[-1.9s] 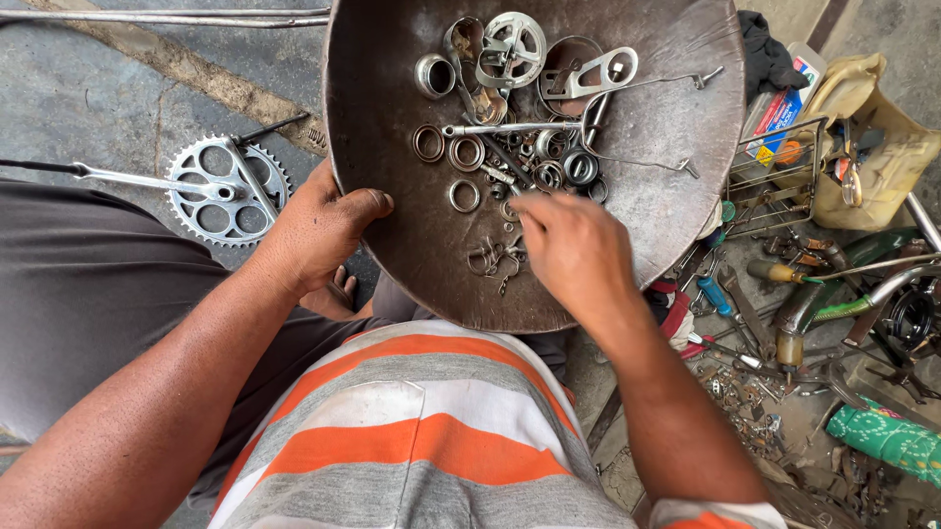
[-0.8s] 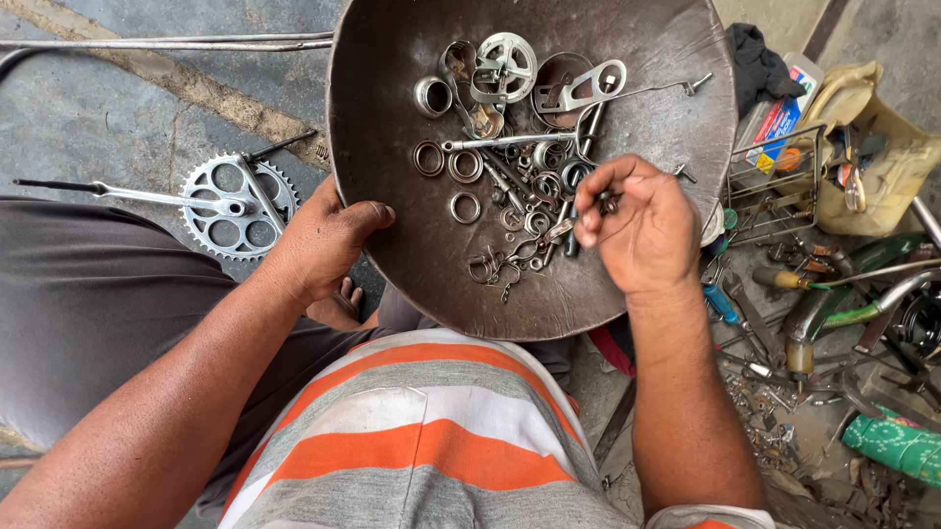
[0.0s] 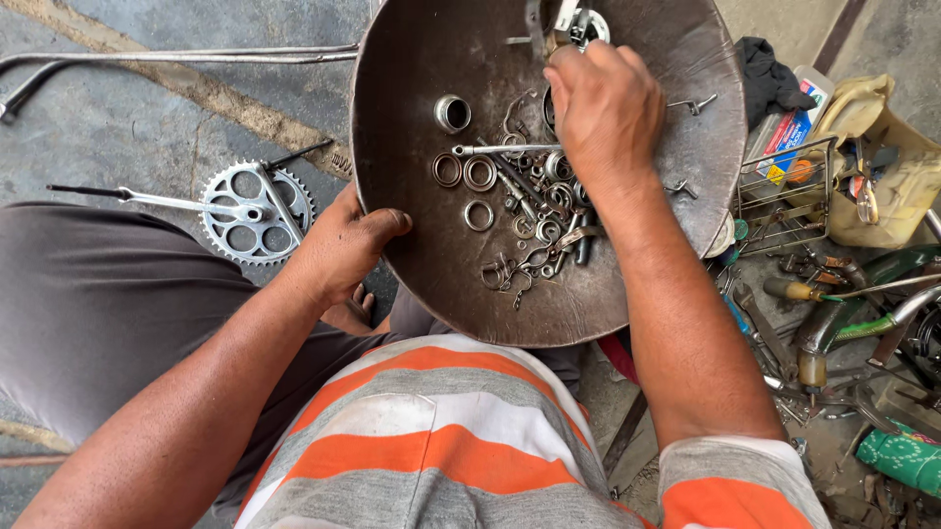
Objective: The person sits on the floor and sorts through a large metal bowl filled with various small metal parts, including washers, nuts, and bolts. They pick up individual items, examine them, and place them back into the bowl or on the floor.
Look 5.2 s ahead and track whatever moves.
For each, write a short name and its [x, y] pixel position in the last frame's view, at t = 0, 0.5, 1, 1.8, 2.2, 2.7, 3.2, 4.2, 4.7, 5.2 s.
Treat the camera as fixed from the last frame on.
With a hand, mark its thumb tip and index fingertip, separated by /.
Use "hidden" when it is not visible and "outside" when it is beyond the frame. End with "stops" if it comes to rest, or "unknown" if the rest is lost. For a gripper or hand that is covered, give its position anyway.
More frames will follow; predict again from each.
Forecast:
shiny metal clamp bracket: [556, 26] [602, 24] [635, 42] [635, 42] [635, 42] [635, 42] hidden hidden hidden hidden
dark threaded axle rod: [512, 176] [512, 176] [512, 176] [485, 247] [496, 206] stops
right hand: [545, 76]/[558, 70] [618, 54]/[627, 40] [534, 180]/[541, 165] [520, 251]/[518, 236] [541, 243]/[537, 217] [581, 221]/[578, 191] [594, 194]/[594, 169] [572, 173]/[563, 160] [566, 226]/[554, 220] [547, 301]/[516, 285]

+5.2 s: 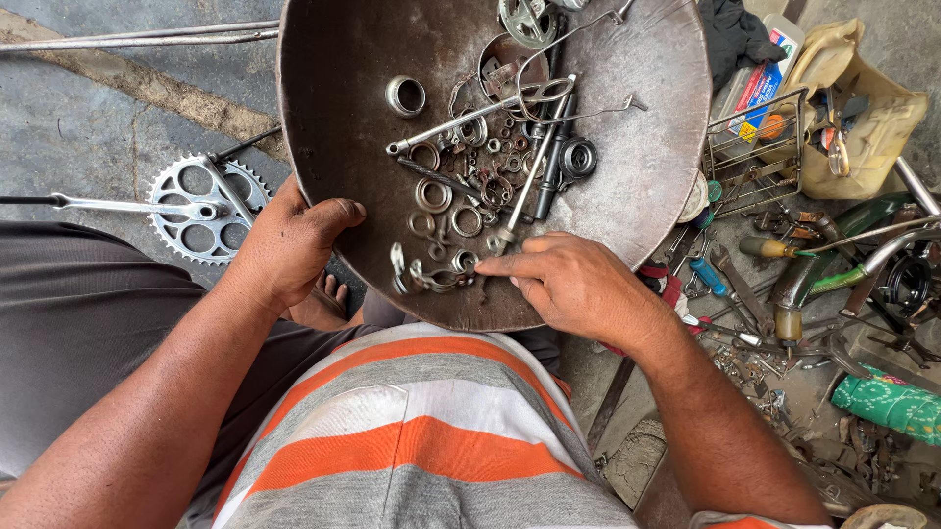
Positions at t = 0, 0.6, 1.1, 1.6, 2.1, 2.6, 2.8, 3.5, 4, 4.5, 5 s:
dark threaded axle rod: [459, 187] [459, 187] [457, 187] [461, 171] [461, 171] [461, 171] [461, 171] [461, 171] [461, 171] [461, 171] [449, 227]
small metal nuts: hidden hidden hidden hidden hidden hidden [530, 220] [505, 214] [504, 213] hidden hidden
right hand: [523, 280]/[491, 266] [527, 225]/[516, 203] [520, 225]/[511, 207] [509, 226]/[501, 192] [505, 234]/[508, 208] [502, 214]/[486, 203] [526, 193]/[495, 183] [517, 222]/[495, 179] [511, 228]/[490, 181] [558, 188]/[549, 177] [495, 239]/[495, 218]

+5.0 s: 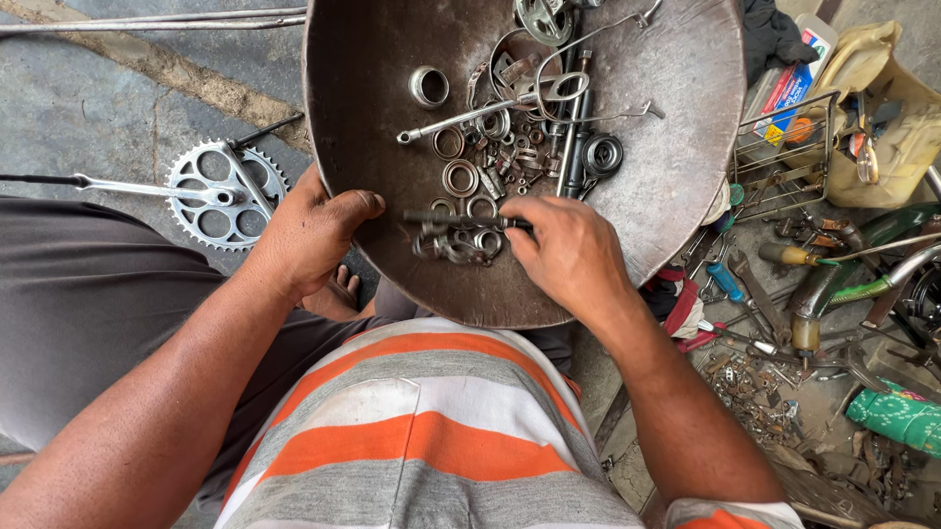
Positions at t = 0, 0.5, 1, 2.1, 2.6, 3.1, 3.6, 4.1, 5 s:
right hand: [509, 235]/[510, 214] [511, 243]/[521, 193] [509, 234]/[512, 187] [530, 202]/[550, 158] [507, 170]/[502, 131] [508, 165]/[499, 129] [500, 169]/[492, 140] [562, 179]/[563, 158] [540, 154]/[557, 156]

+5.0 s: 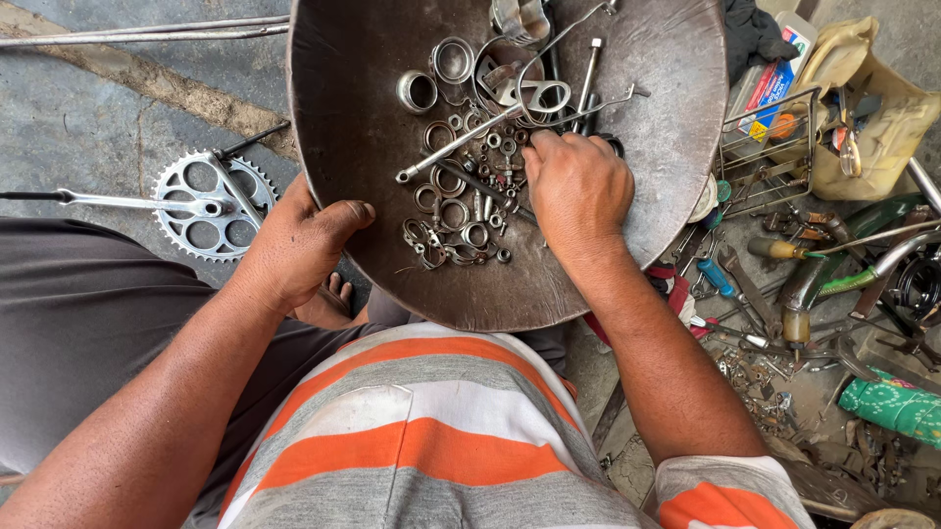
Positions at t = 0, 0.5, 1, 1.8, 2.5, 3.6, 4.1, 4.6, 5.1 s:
large metal bowl: [507, 128] [504, 129] [507, 126] [514, 125] [498, 126] [484, 126] [492, 125] [496, 129] [503, 128]
black bearing cup: [593, 155] [593, 155] [593, 155] [593, 155] [593, 155] [600, 201] [591, 204] [583, 207] [576, 209]
metal plate with bent wire rods: [541, 98] [541, 98] [541, 98] [541, 98] [541, 98] [541, 98] [533, 81] stops
right hand: [528, 156]/[546, 158] [619, 157]/[610, 158] [515, 152]/[511, 144] [521, 145]/[529, 148] [675, 161]/[664, 148] [591, 217]/[608, 207] [563, 129]/[579, 96] [538, 145]/[562, 113] [553, 130]/[561, 123]

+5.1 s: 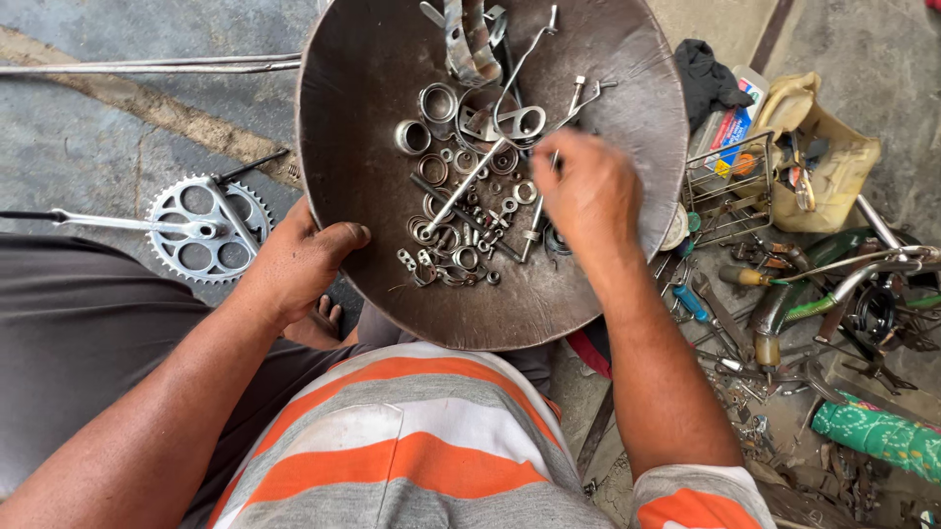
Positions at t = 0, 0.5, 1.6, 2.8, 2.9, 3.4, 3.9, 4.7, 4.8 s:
black bearing cup: [557, 240] [557, 240] [557, 240] [557, 240] [557, 240] [597, 213] [584, 189] stops
metal plate with bent wire rods: [519, 123] [513, 114] [597, 132] [590, 142] stops
right hand: [537, 163]/[544, 157] [517, 149]/[526, 111] [612, 141]/[636, 148] [581, 191]/[585, 177] [588, 197]/[591, 182] [590, 230]/[596, 226] [583, 205]/[589, 193] [484, 268]/[477, 248] [469, 289]/[458, 270]

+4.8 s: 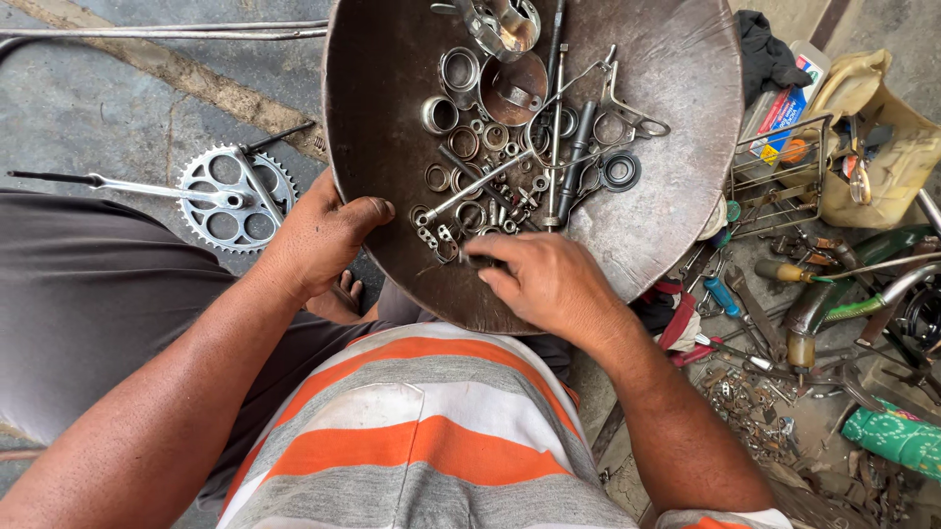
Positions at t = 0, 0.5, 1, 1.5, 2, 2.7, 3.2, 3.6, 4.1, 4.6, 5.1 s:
large metal bowl: [532, 137] [541, 134] [538, 135] [527, 133] [519, 131] [426, 110] [407, 116] [390, 110] [365, 137] [386, 136] [401, 99]
dark threaded axle rod: [487, 185] [487, 185] [470, 203] [453, 222] [462, 226] stops
left hand: [382, 208]/[389, 173] [389, 208]/[392, 172] [391, 207]/[395, 169] [379, 208]/[386, 176] [377, 208]/[382, 177] [280, 222]/[308, 197] [293, 169]/[305, 172] [257, 172]/[267, 170] [243, 192]/[250, 183] [255, 188]/[258, 172] [274, 178]/[277, 159]
right hand: [490, 271]/[480, 251] [486, 242]/[475, 207] [496, 242]/[485, 229] [504, 236]/[483, 215] [562, 218]/[547, 191] [493, 232]/[495, 229] [463, 243]/[464, 227] [451, 254]/[452, 232] [458, 266]/[462, 242] [468, 269]/[474, 248] [470, 266]/[476, 254]

